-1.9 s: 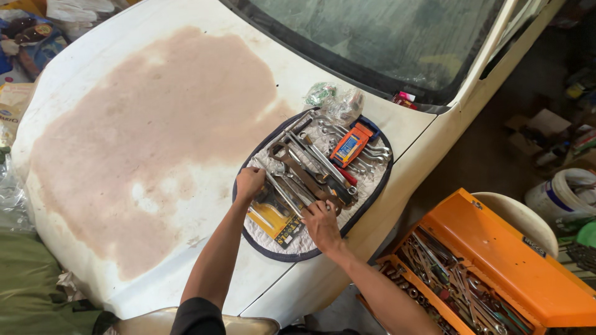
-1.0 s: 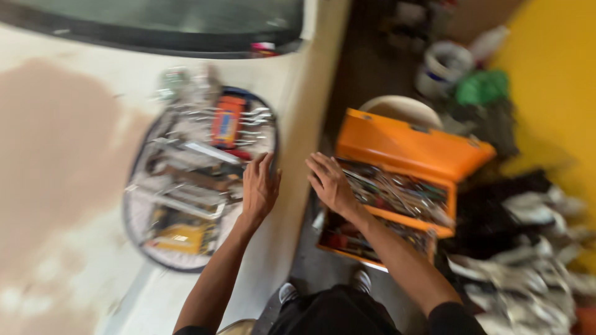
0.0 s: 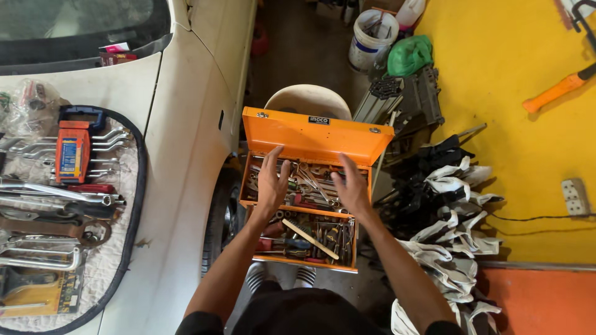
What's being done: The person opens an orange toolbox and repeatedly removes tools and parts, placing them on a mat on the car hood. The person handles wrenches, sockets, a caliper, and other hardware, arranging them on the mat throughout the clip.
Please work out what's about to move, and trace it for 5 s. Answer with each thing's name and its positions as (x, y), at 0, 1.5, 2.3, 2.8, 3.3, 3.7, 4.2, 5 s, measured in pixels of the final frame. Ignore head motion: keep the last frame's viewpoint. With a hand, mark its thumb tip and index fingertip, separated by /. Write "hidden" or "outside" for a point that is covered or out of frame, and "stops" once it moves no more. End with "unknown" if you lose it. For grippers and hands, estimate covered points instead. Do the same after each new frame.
green and black screwdriver: hidden (294, 185) (289, 180) (261, 174) (170, 180) (123, 191) (95, 201) (65, 219)
left hand: (288, 161)/(282, 146) (278, 187)/(279, 186) (278, 194)/(280, 189) (265, 181)/(263, 175) (172, 184)/(171, 177) (108, 215)/(107, 207) (87, 222)/(91, 214) (215, 168)/(220, 162)
right hand: (334, 174)/(343, 154) (300, 191)/(304, 183) (300, 198)/(303, 192) (281, 195)/(279, 184) (188, 198)/(184, 182) (124, 205)/(120, 192) (110, 214)/(104, 198) (262, 179)/(266, 170)

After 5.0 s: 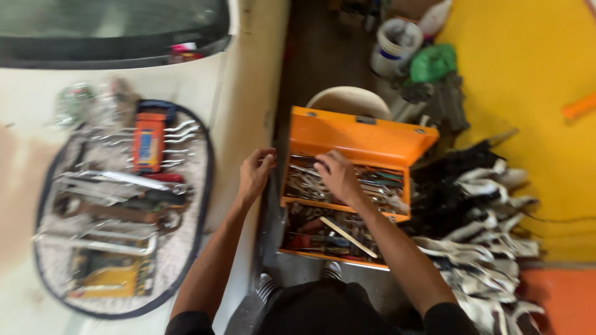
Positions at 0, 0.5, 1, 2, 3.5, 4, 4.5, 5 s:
chrome ratchet wrench: (309, 177) (309, 177) (309, 177) (311, 181) (306, 170) (228, 182) (145, 181) (139, 164)
left hand: (269, 155)/(272, 150) (322, 167)/(322, 164) (303, 179)/(301, 177) (300, 193)/(301, 191) (301, 169)/(305, 166) (222, 178)/(228, 177) (153, 192)/(153, 183) (146, 192)/(146, 182)
right hand: (316, 165)/(318, 157) (373, 170)/(374, 165) (343, 185)/(344, 180) (324, 184)/(325, 190) (336, 181)/(335, 173) (256, 188)/(254, 178) (180, 189)/(180, 181) (171, 168)/(170, 160)

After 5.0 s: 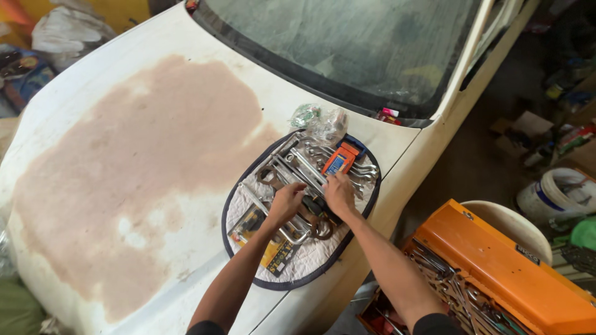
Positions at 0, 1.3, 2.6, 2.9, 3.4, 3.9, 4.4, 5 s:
chrome ratchet wrench: (311, 170) (302, 179) stops
steel combination wrench: hidden hidden (439, 294) (439, 295) (473, 308) (453, 281) (388, 245) (297, 203)
left hand: (301, 192)/(303, 185) (436, 256)/(438, 250) (427, 294)/(428, 294) (426, 293)/(428, 293) (436, 283)/(437, 282) (434, 260)/(436, 266) (368, 230)/(373, 234) (281, 213)/(283, 206)
right hand: (324, 186)/(327, 179) (497, 309)/(500, 304) (443, 316)/(449, 310) (448, 317)/(452, 312) (480, 334)/outside (464, 308)/(462, 301) (406, 274)/(409, 260) (312, 224)/(313, 211)

